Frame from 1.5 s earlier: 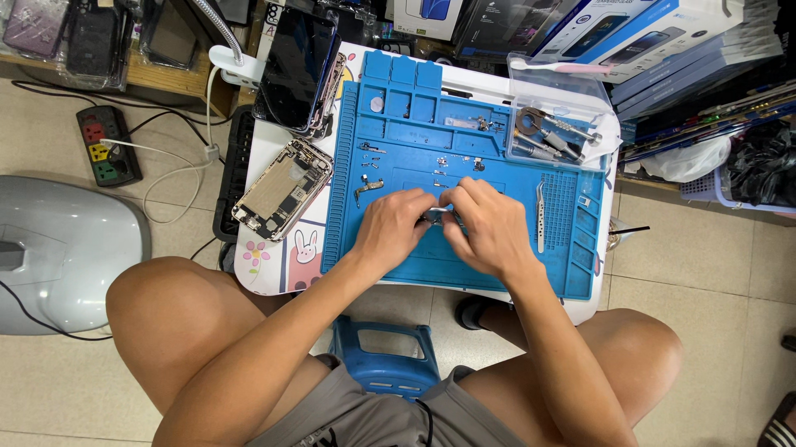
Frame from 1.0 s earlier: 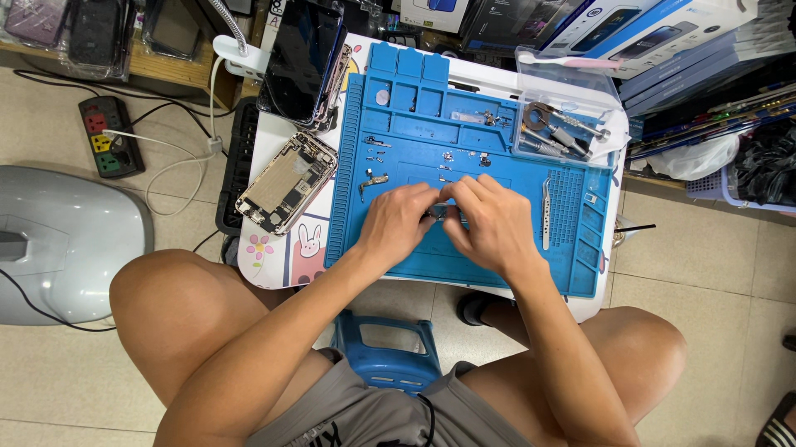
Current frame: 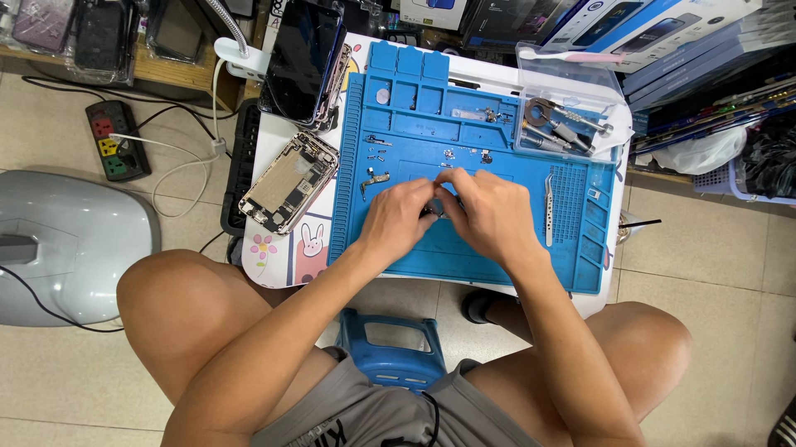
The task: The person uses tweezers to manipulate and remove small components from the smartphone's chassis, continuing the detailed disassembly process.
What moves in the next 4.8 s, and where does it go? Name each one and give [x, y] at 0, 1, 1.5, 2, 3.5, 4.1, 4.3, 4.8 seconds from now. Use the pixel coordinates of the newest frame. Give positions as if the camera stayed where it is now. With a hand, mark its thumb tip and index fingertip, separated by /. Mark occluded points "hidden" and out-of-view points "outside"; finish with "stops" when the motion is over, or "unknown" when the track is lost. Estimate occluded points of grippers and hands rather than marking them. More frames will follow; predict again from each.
blue metal precision screwdriver: [437, 204] [437, 205] [437, 204] [436, 205] [436, 202] [437, 203] [437, 205] [461, 193]

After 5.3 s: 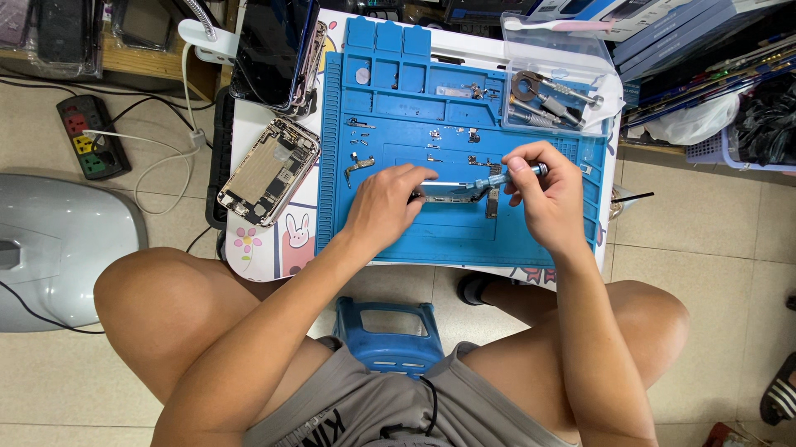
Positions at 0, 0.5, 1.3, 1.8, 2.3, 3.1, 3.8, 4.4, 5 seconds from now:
blue metal precision screwdriver: [498, 179] [502, 181] [478, 176] [487, 166] [485, 167] [483, 190] [471, 185] [462, 189] [462, 188]
right hand: [514, 158]/[503, 162] [500, 171]/[509, 171] [494, 161]/[488, 168] [502, 157]/[496, 160] [496, 156]/[485, 161] [483, 173]/[481, 184] [452, 179]/[456, 188] [445, 181]/[449, 189] [445, 181]/[450, 190]

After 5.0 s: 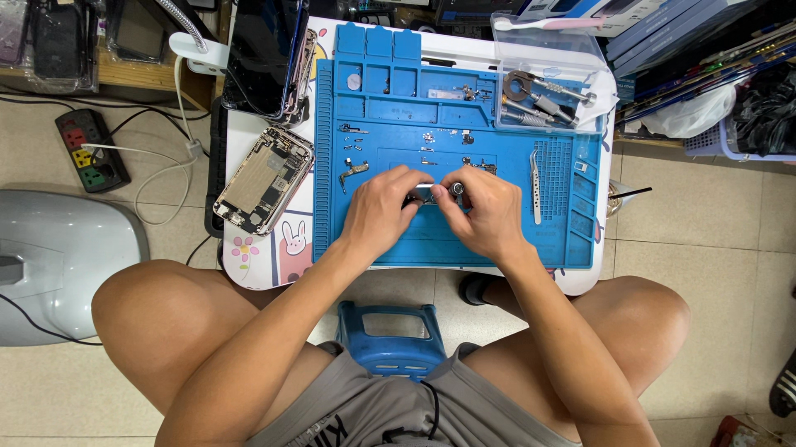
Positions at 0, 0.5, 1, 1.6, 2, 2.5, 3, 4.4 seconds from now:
blue metal precision screwdriver: [456, 190] [422, 195] stops
left hand: [415, 200]/[429, 181] [414, 203]/[422, 187] [414, 197]/[421, 187] [415, 199]/[417, 193] [415, 198]/[413, 196] [416, 200]/[416, 196] [415, 202]/[418, 192] [416, 201]/[423, 186]
right hand: [439, 183]/[444, 193] [431, 179]/[432, 182] [428, 184]/[435, 183] [430, 182]/[433, 180] [424, 179]/[427, 179] [430, 179]/[429, 179] [435, 180]/[435, 179] [438, 178]/[437, 181]

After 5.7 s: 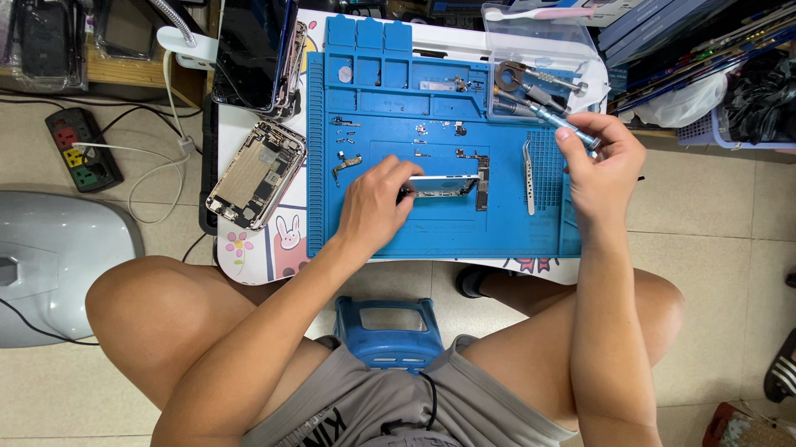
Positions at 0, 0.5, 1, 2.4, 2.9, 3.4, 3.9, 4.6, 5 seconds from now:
blue metal precision screwdriver: [562, 125] [463, 181] [454, 181] [410, 185] stops
white-edged smartphone chassis: [429, 186] [423, 186] [422, 187] [409, 192] [410, 189] [406, 191] [413, 190] stops
left hand: [407, 196]/[421, 176] [406, 194]/[420, 177] [407, 196]/[419, 177] [407, 191]/[406, 185] [409, 192]/[409, 184] [405, 192]/[404, 190] [407, 193]/[406, 187] [408, 193]/[407, 186] [406, 194]/[411, 178]
right hand: [563, 125]/[572, 116] [450, 178]/[453, 180] [436, 179]/[439, 181] [416, 167]/[416, 165] [421, 167]/[416, 158] [412, 169]/[415, 164] [421, 164]/[421, 161] [423, 165]/[425, 160] [431, 169]/[429, 164]

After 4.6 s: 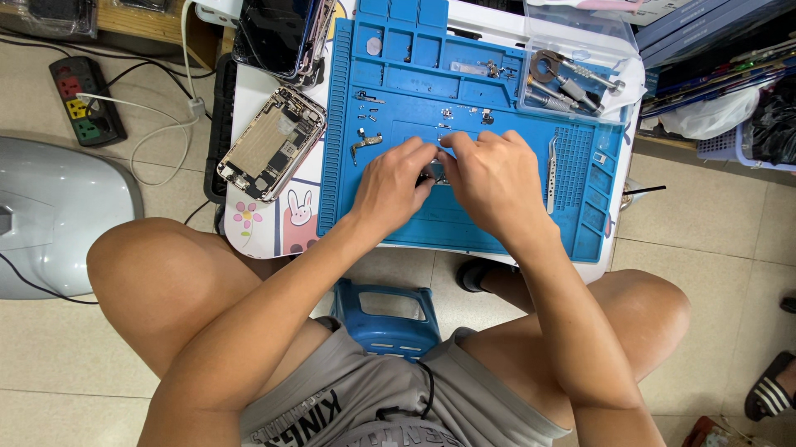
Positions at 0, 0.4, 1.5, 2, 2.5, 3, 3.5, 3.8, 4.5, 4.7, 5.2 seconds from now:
right hand: [449, 152]/[451, 147] [457, 156]/[455, 151] [438, 157]/[442, 152] [442, 164]/[438, 157] [444, 165]/[442, 159] [449, 170]/[445, 157] [454, 165]/[450, 150] [452, 166]/[444, 148] [441, 171]/[440, 157] [451, 173]/[449, 162] [448, 165]/[450, 147]

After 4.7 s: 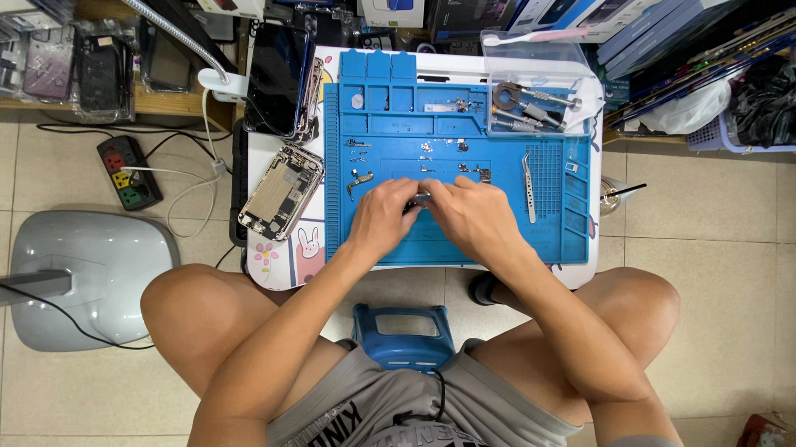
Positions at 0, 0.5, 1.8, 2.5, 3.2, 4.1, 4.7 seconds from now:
blue metal precision screwdriver: [423, 200] [421, 201] [419, 204] [432, 202] [517, 163] [557, 136] [540, 115]
white-edged smartphone chassis: [418, 202] [417, 204] [415, 207] [428, 204] [435, 202] stops
right hand: [433, 198]/[430, 189] [429, 192]/[429, 176] [429, 197]/[430, 193] [446, 206]/[440, 186] [507, 163]/[513, 157] [556, 140]/[561, 130] [530, 131]/[547, 123]

